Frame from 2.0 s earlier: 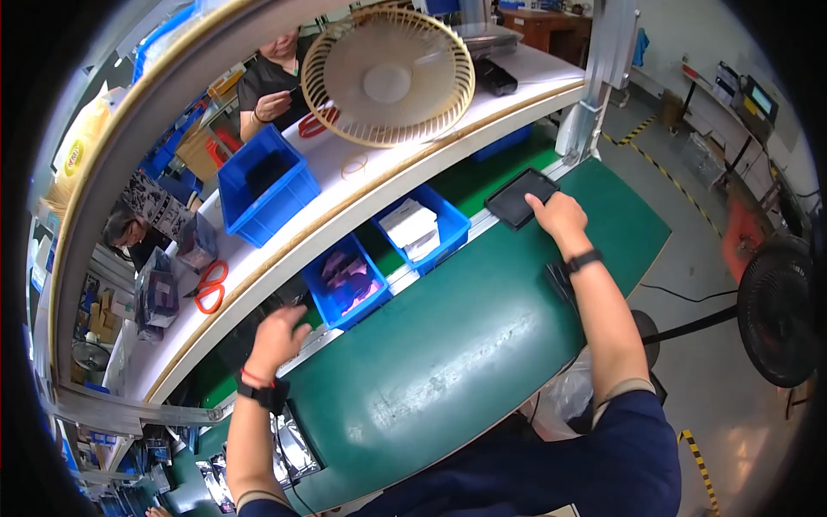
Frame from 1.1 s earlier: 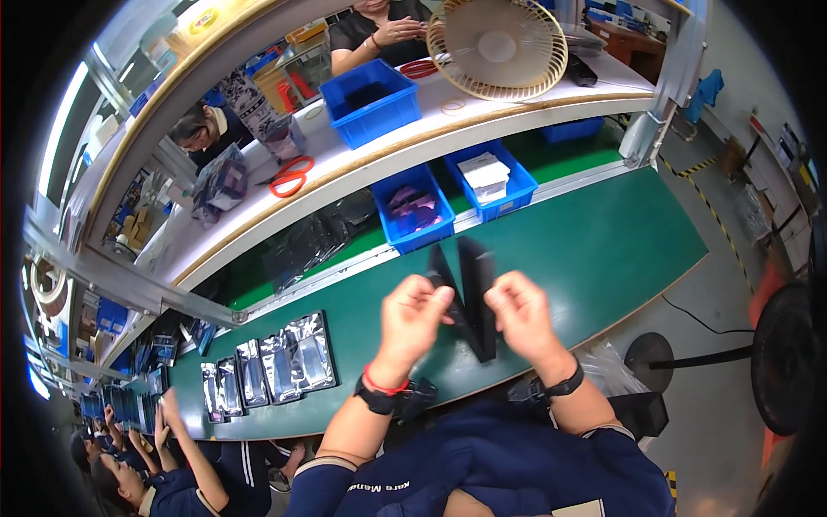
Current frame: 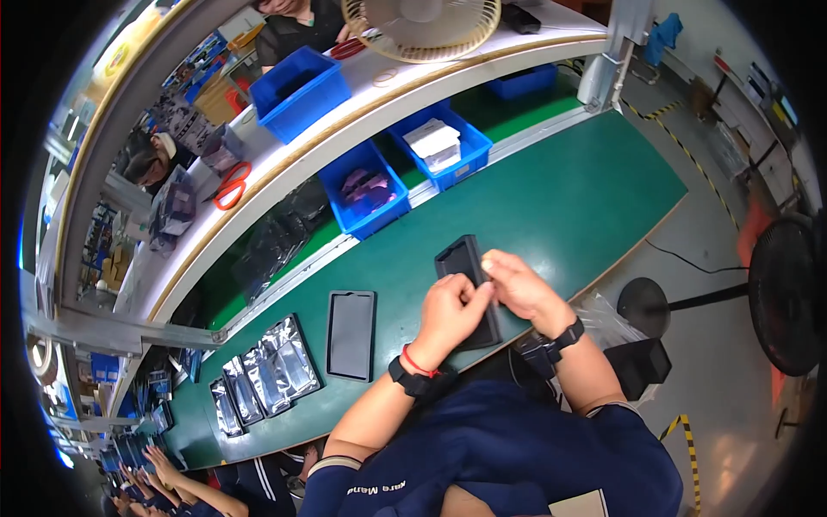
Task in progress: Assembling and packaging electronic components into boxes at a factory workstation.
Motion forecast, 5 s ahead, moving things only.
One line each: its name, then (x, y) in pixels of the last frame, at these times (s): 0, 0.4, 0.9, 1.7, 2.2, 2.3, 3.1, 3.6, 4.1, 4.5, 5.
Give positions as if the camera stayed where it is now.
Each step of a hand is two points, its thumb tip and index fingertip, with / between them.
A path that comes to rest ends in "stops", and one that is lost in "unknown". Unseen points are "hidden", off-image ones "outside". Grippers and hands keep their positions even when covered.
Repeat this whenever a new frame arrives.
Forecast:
black plastic tray: (464, 287) (414, 294) (385, 302) (385, 310) stops
black plastic tray: hidden (417, 297) (436, 264) stops
stack of black trays: hidden (626, 372) (626, 372) (589, 390) (586, 385) (589, 381) (642, 192) (556, 167) (571, 170) (583, 141) (586, 144)
black plastic tray: hidden hidden hidden hidden hidden hidden hidden hidden hidden (500, 202) (497, 220)
left hand: (484, 289)/(469, 295) (411, 296)/(404, 313) (383, 292)/(373, 311) (499, 338)/(492, 302) (503, 340)/(500, 302) (507, 340)/(503, 302) (531, 326)/(529, 306) (548, 258)/(539, 254) (561, 196)/(550, 206) (520, 219)/(506, 220) (512, 235)/(503, 241)
right hand: (483, 260)/(485, 271) (467, 251)/(469, 270) (460, 244)/(468, 250) (581, 388)/(587, 394) (578, 395)/(586, 400) (584, 392)/(593, 396) (613, 269)/(609, 255) (571, 170)/(575, 134) (562, 172)/(584, 150) (551, 158)/(573, 148) (545, 192)/(552, 204)

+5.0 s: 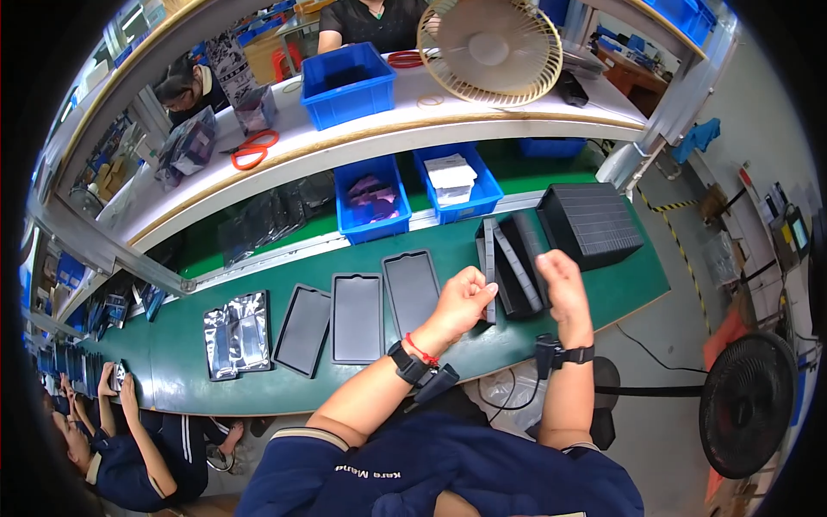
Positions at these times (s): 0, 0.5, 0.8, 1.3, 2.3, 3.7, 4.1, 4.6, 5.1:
black plastic tray: (302, 330) (302, 330) (302, 330) (302, 330) (202, 359) stops
black plastic tray: (487, 269) (478, 265) (462, 260) (453, 273) (318, 322) stops
black plastic tray: hidden hidden (485, 257) (502, 270) (371, 307) stops
black plastic tray: (521, 265) (437, 294) stops
black plastic tray: hidden hidden hidden hidden hidden (514, 296) (548, 248) (518, 202) (518, 202)
tray with silver bagged screen: (252, 332) (252, 332) (252, 332) (252, 332) (173, 361) (185, 357) stops
left hand: (496, 286)/(486, 290) (507, 283)/(493, 289) (512, 284)/(499, 291) (485, 285)/(474, 294) (202, 336)/(191, 328) (518, 277)/(501, 291) (514, 275)/(505, 295) (507, 279)/(503, 296) (514, 278)/(507, 294)
right hand: (539, 257)/(542, 269) (563, 259)/(573, 269) (509, 270)/(512, 264) (525, 277)/(531, 256) (427, 290)/(446, 272) (529, 287)/(526, 291) (575, 245)/(573, 244) (545, 287)/(543, 294) (575, 289)/(568, 295)

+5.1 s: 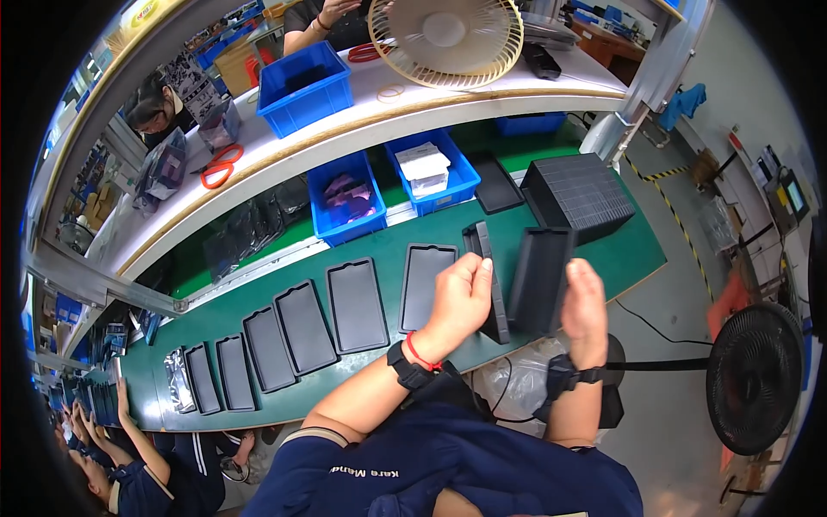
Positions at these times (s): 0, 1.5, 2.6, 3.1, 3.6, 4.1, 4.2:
black plastic tray: (486, 282) (453, 280) stops
black plastic tray: (540, 280) hidden (501, 274) stops
bunch of pink and purple films: (348, 196) (364, 193) (213, 426) (215, 408) (230, 391) (247, 366) (246, 359)
left hand: (494, 264)/(489, 281) (275, 386)/(254, 371) (217, 427)/(213, 415) (217, 411)/(209, 401) (228, 394)/(221, 383) (251, 369)/(242, 357) (256, 363)/(248, 351)
right hand: (561, 269)/(555, 275) (378, 196)/(374, 176) (196, 352)/(199, 350) (218, 378)/(223, 372) (236, 370)/(235, 358) (258, 351)/(263, 342) (282, 322)/(286, 313)

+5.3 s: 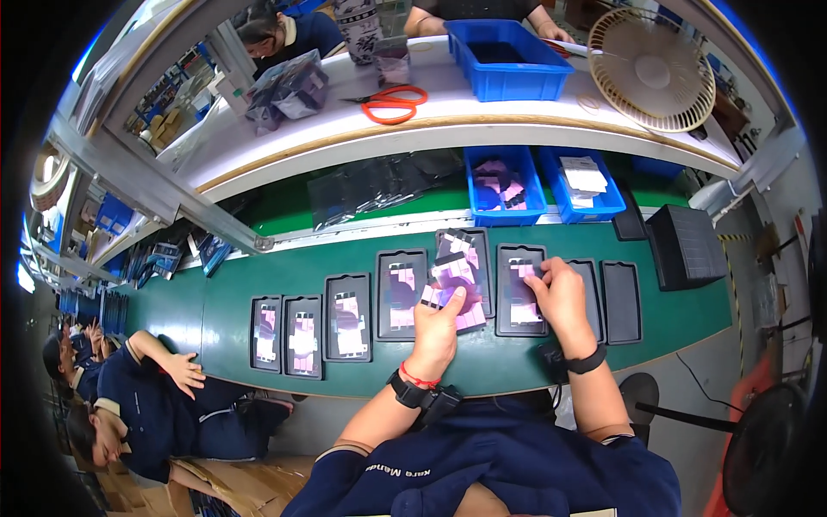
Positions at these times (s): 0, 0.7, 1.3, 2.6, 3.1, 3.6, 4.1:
bunch of pink and purple films: (454, 284) (538, 297) (483, 183) (494, 184) stops
bunch of white packets: hidden hidden (575, 176) (505, 268) (337, 337) (260, 379) (275, 366)
white packet: hidden hidden hidden hidden hidden (283, 331) (264, 342)
left hand: (463, 291)/(462, 279) (546, 297)/(548, 288) (474, 183)/(456, 156) (514, 280)/(514, 244) (337, 335)/(339, 320) (269, 374)/(264, 364) (280, 364)/(275, 350)
right hand: (528, 278)/(540, 273) (560, 296)/(570, 294) (600, 225)/(621, 219) (501, 258)/(508, 230) (358, 318)/(352, 309) (283, 319)/(288, 313) (308, 332)/(305, 323)

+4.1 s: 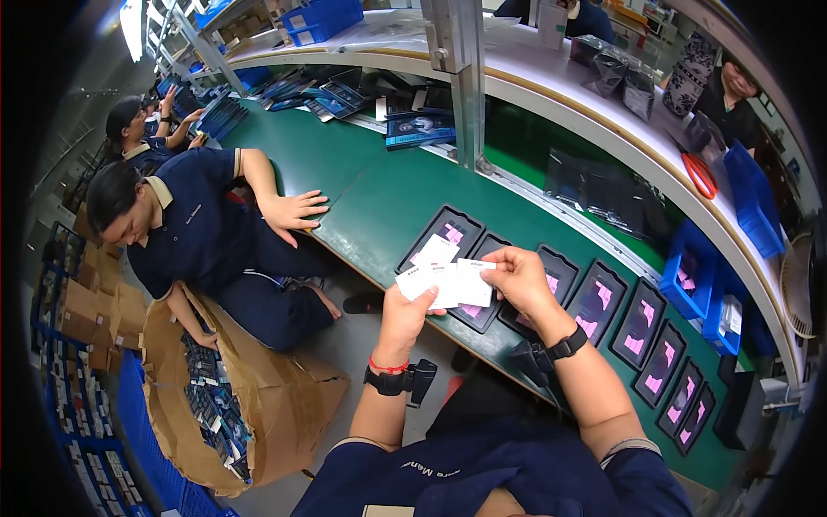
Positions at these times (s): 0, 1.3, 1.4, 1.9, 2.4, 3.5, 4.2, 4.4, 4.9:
bunch of white packets: hidden (722, 312) (723, 325) (730, 318) (642, 340) (651, 349) (681, 374) (696, 359) (732, 317)
white packet: hidden hidden hidden hidden hidden hidden hidden (707, 409) (682, 419)
left hand: (436, 287)/(434, 268) (565, 351)/(574, 329) (580, 355)/(591, 334) (619, 347)/(623, 335) (631, 345)/(635, 339) (645, 351)/(646, 342) (675, 387)/(679, 374) (687, 362)/(687, 356) (726, 320)/(724, 293)
right hand: (483, 276)/(482, 265) (721, 308)/(730, 315) (726, 327)/(738, 331) (734, 328)/(731, 325) (644, 351)/(643, 345) (655, 360)/(661, 356) (677, 386)/(677, 390) (706, 410)/(703, 408) (683, 421)/(696, 418)

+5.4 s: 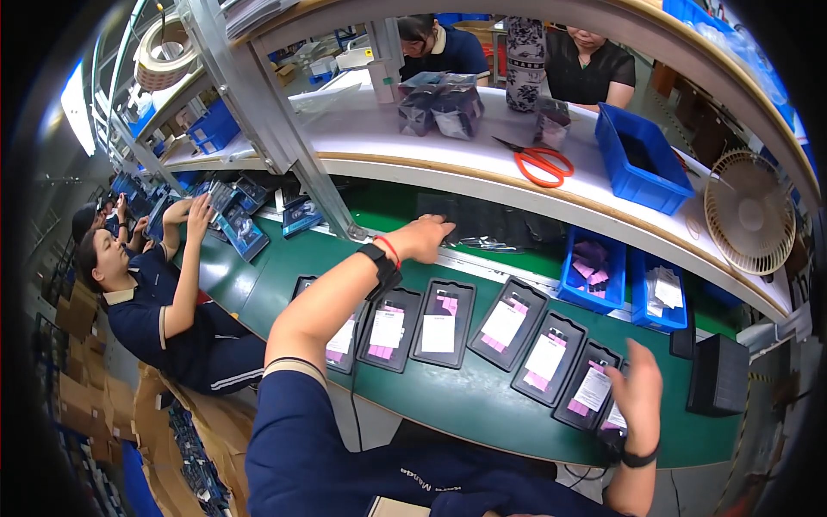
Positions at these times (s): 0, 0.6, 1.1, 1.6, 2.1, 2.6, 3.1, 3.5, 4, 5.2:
screen in silver antistatic bag: hidden hidden hidden (445, 223) (423, 222) (310, 308) (312, 308) (301, 306) stops
screen in silver antistatic bag: hidden hidden hidden (480, 223) (459, 238) (326, 325) (343, 325) stops
screen in silver antistatic bag: hidden hidden hidden hidden hidden hidden hidden (498, 235) (496, 234) (401, 317)
screen in silver antistatic bag: hidden hidden hidden hidden hidden hidden hidden (528, 238) (527, 239) (447, 319)
left hand: (428, 251)/(450, 226) (440, 251)/(457, 216) (458, 243)/(453, 214) (448, 217)/(437, 200) (417, 207)/(412, 205) (303, 292)/(295, 287) (307, 293)/(307, 278) (469, 256)/(495, 224) (473, 228)/(496, 214) (408, 379)/(406, 326)
right hand: (612, 372)/(631, 343) (485, 248)/(473, 215) (502, 221)/(497, 211) (534, 253)/(526, 243) (515, 269)/(507, 258) (361, 341)/(354, 318) (383, 305)/(388, 295) (540, 224)/(540, 204) (539, 216)/(540, 196) (428, 380)/(426, 348)

